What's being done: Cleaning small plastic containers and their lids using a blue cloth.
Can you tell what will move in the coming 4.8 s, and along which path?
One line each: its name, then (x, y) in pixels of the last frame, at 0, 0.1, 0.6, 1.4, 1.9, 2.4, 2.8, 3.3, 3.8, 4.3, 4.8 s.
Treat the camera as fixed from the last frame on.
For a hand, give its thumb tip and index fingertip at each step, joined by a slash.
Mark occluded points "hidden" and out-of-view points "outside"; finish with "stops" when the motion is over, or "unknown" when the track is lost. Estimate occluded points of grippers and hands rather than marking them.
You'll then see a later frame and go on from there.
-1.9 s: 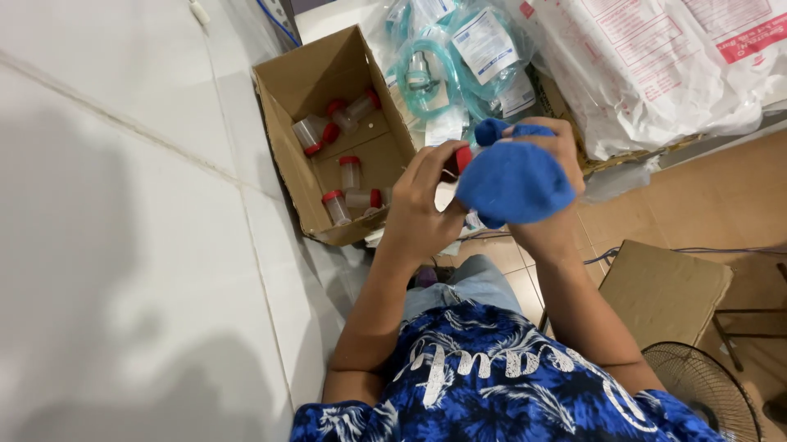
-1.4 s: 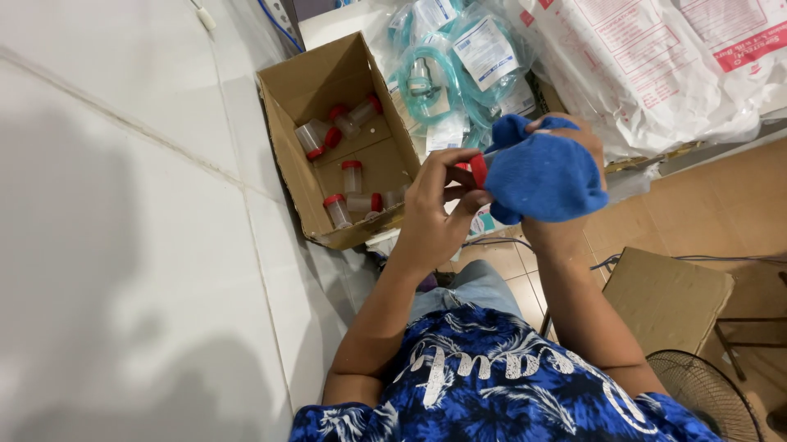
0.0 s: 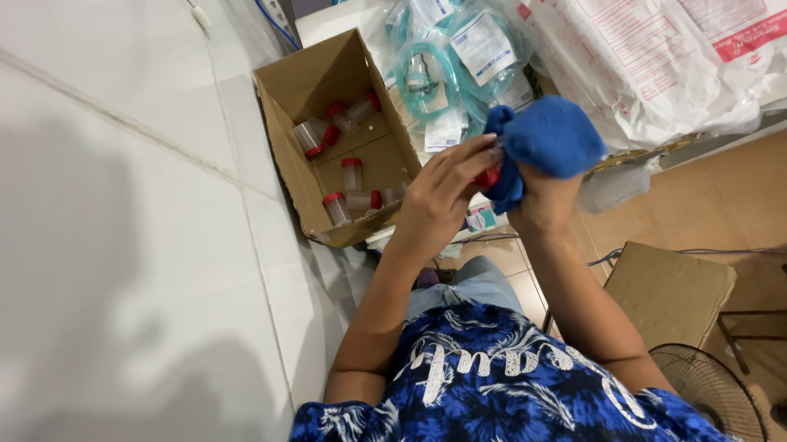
blue cloth: (545, 141) (543, 185) (558, 150) (503, 217) (590, 131) (549, 149) (538, 157) (538, 163) (490, 182) (481, 199) (495, 166)
clear container with red lid: (491, 174) (488, 166) (495, 168) (486, 169) (456, 149) (477, 165) (475, 161) (470, 161) (449, 166) hidden hidden
left hand: (491, 174)/(500, 147) (477, 204)/(481, 140) (489, 191)/(486, 149) (485, 187)/(477, 138) (436, 163)/(424, 128) (464, 175)/(450, 140) (466, 177)/(454, 147) (464, 178)/(450, 144) (450, 168)/(430, 114) (461, 207)/(471, 174) (475, 182)/(466, 120)
right hand: (499, 194)/(525, 186) (500, 195)/(520, 190) (521, 161)/(535, 127) (493, 191)/(509, 183) (586, 118)/(582, 126) (509, 168)/(488, 132) (506, 174)/(486, 131) (476, 193)/(475, 154) (464, 204)/(449, 147) (465, 203)/(465, 161) (489, 166)/(498, 131)

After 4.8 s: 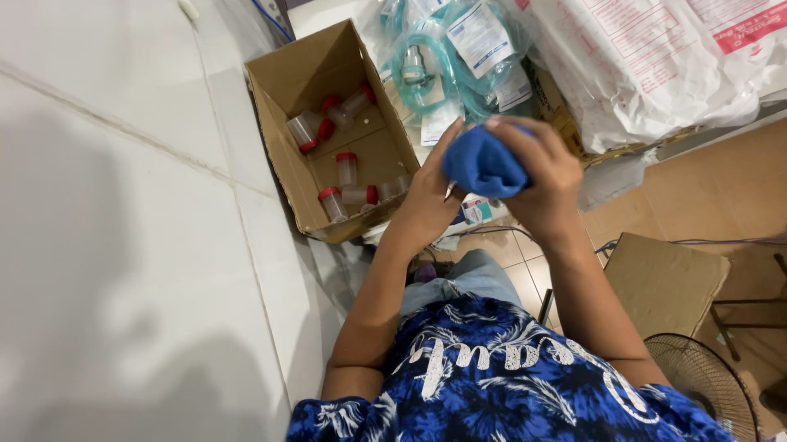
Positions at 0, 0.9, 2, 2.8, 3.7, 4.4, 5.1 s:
blue cloth: (487, 161) (509, 168) (548, 187) (547, 178) (470, 112) (299, 122) (347, 56)
clear container with red lid: hidden (468, 174) (524, 172) (532, 152) hidden (508, 156) (508, 156)
clear container with red lid: (303, 133) (303, 133) (303, 133) (303, 133) (303, 133) (302, 109) (302, 77)
left hand: (468, 177)/(457, 113) (484, 186)/(480, 151) (514, 183)/(527, 159) (518, 155)/(524, 134) (429, 115)/(423, 69) (302, 121)/(305, 133) (308, 70)/(282, 60)
right hand: (481, 160)/(490, 124) (494, 148)/(519, 120) (545, 177)/(547, 179) (547, 173)/(541, 167) (460, 127)/(481, 93) (307, 131)/(296, 102) (342, 68)/(367, 31)

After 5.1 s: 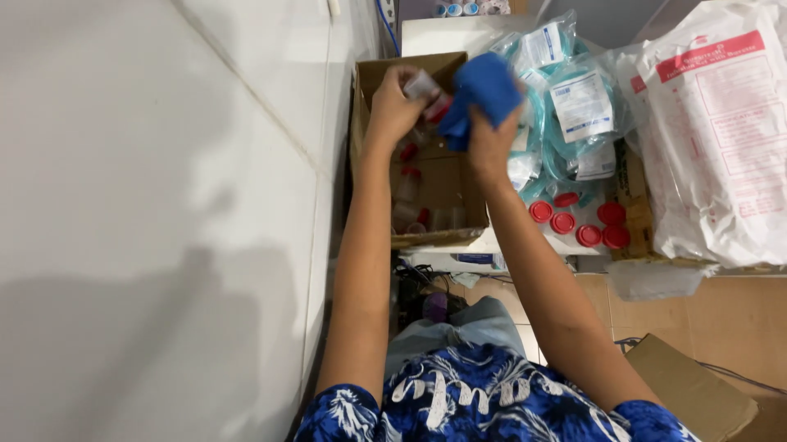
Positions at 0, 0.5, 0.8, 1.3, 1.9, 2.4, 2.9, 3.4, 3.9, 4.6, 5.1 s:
blue cloth: (482, 93) (569, 184) (626, 210) (629, 210) (610, 214) (601, 222) (623, 235) (631, 267) (617, 255) (629, 199) (633, 229)
clear container with red lid: (425, 95) (522, 180) (566, 220) (569, 222) (558, 231) (544, 205) (564, 221) (581, 229) (582, 211) (572, 206) (560, 201)
left hand: (436, 92)/(414, 74) (546, 192)/(545, 161) (583, 254)/(586, 191) (572, 235)/(592, 196) (577, 226)/(585, 205) (590, 242)/(582, 186) (581, 246)/(601, 199) (580, 255)/(601, 205) (590, 235)/(601, 193) (576, 226)/(606, 226) (565, 223)/(575, 177)
right hand: (474, 103)/(511, 77) (554, 188)/(582, 150) (586, 211)/(631, 183) (595, 211)/(635, 175) (594, 226)/(633, 189) (579, 230)/(591, 199) (581, 218)/(628, 190) (607, 227)/(645, 213) (623, 216)/(634, 211) (597, 192)/(609, 167) (660, 213)/(661, 186)

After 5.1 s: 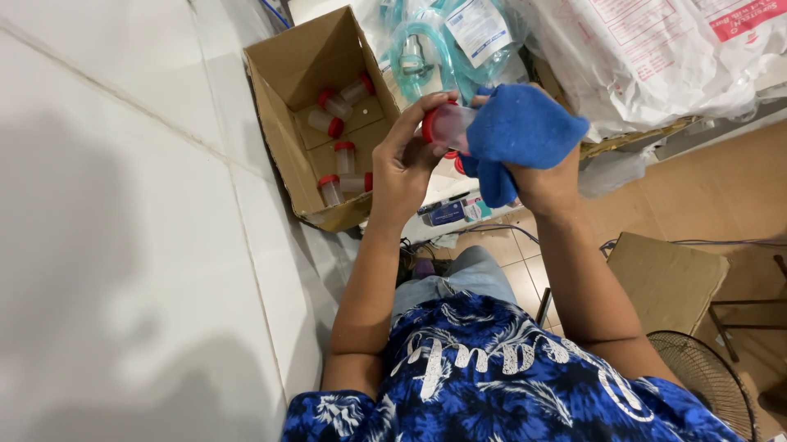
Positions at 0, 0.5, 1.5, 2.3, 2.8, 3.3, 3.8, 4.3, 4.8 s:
blue cloth: (521, 131) (522, 134) (509, 124) (485, 148) (525, 110) (534, 115) (518, 129) (552, 188) (544, 186)
clear container with red lid: (450, 128) (452, 128) (461, 143) (466, 137) (468, 133) (480, 139) (471, 146) (519, 165) (523, 163)
left hand: (451, 147)/(445, 98) (454, 145)/(450, 100) (471, 162)/(465, 102) (467, 156)/(469, 106) (479, 140)/(467, 109) (481, 140)/(484, 110) (464, 139)/(478, 113) (526, 186)/(520, 145) (516, 154)/(527, 144)
right hand: (534, 107)/(534, 82) (519, 112)/(536, 85) (484, 121)/(499, 89) (467, 156)/(482, 114) (508, 98)/(504, 95) (507, 116)/(509, 105) (493, 134)/(498, 115) (527, 190)/(549, 172) (532, 177)/(538, 175)

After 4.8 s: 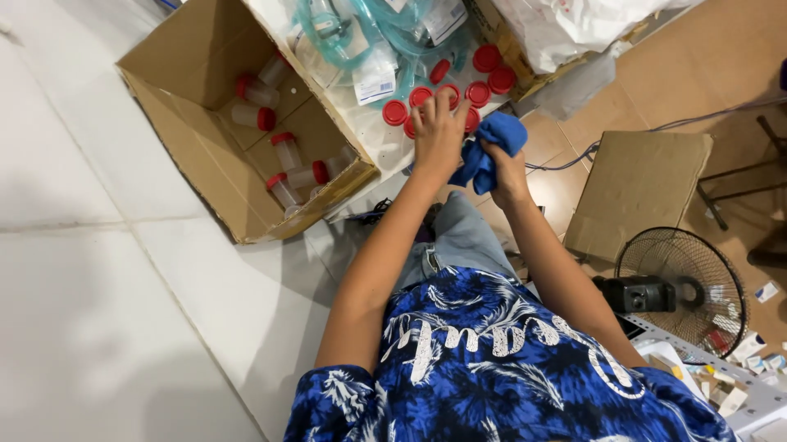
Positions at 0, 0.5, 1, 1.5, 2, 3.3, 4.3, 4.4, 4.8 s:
blue cloth: (494, 145) (481, 138) (487, 140) (489, 134) (485, 135) (221, 118) (436, 99) (451, 84) (431, 120)
clear container with red lid: (469, 120) (444, 123) stops
clear container with red lid: (253, 117) (253, 117) (253, 117) (253, 117) (253, 117) hidden (365, 116) (372, 114) (367, 133)
clear container with red lid: (439, 71) (439, 71) (453, 71) (468, 70) (469, 77) (417, 89) hidden hidden hidden
left hand: (457, 116)/(466, 102) (443, 110)/(447, 67) (442, 70)/(436, 61) (466, 90)/(469, 67) (467, 70)/(460, 54) (255, 103)/(257, 110) (415, 140)/(368, 68) (407, 140)/(359, 67) (417, 154)/(373, 91)
right hand: (479, 138)/(486, 133) (481, 132)/(476, 127) (499, 128)/(483, 123) (497, 123)/(487, 120) (495, 123)/(485, 122) (242, 127)/(210, 88) (427, 114)/(424, 59) (407, 129)/(401, 65) (420, 116)/(419, 77)

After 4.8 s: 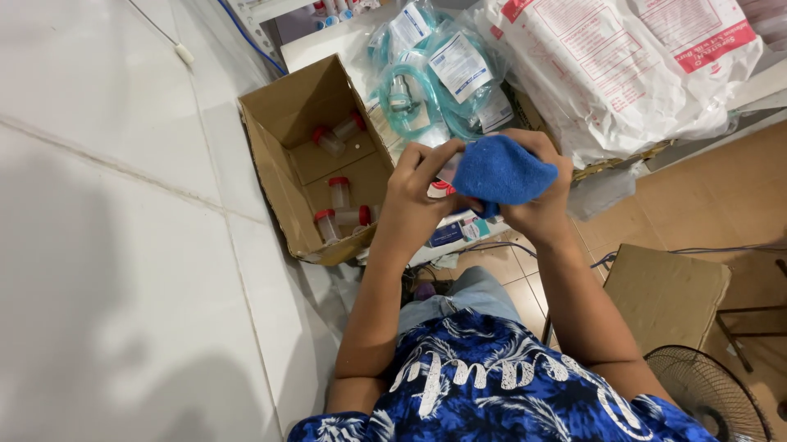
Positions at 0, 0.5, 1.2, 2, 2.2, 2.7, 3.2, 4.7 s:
blue cloth: (502, 172) (495, 165) (519, 166) (475, 165) (479, 164) (527, 131) (523, 145) (519, 141)
clear container with red lid: (453, 172) (452, 152) (456, 162) (455, 186) (455, 192) (460, 148) (479, 175) (478, 166)
left hand: (484, 197)/(461, 143) (463, 171)/(462, 145) (439, 176)/(436, 139) (467, 180)/(459, 143) (476, 185)/(468, 150) (472, 177)/(447, 154) (491, 198)/(458, 157) (487, 183)/(466, 143)
right hand: (492, 168)/(498, 139) (463, 192)/(476, 146) (496, 186)/(495, 155) (479, 158)/(478, 111) (491, 147)/(484, 118) (547, 132)/(554, 93) (490, 161)/(521, 139) (510, 152)/(514, 135)

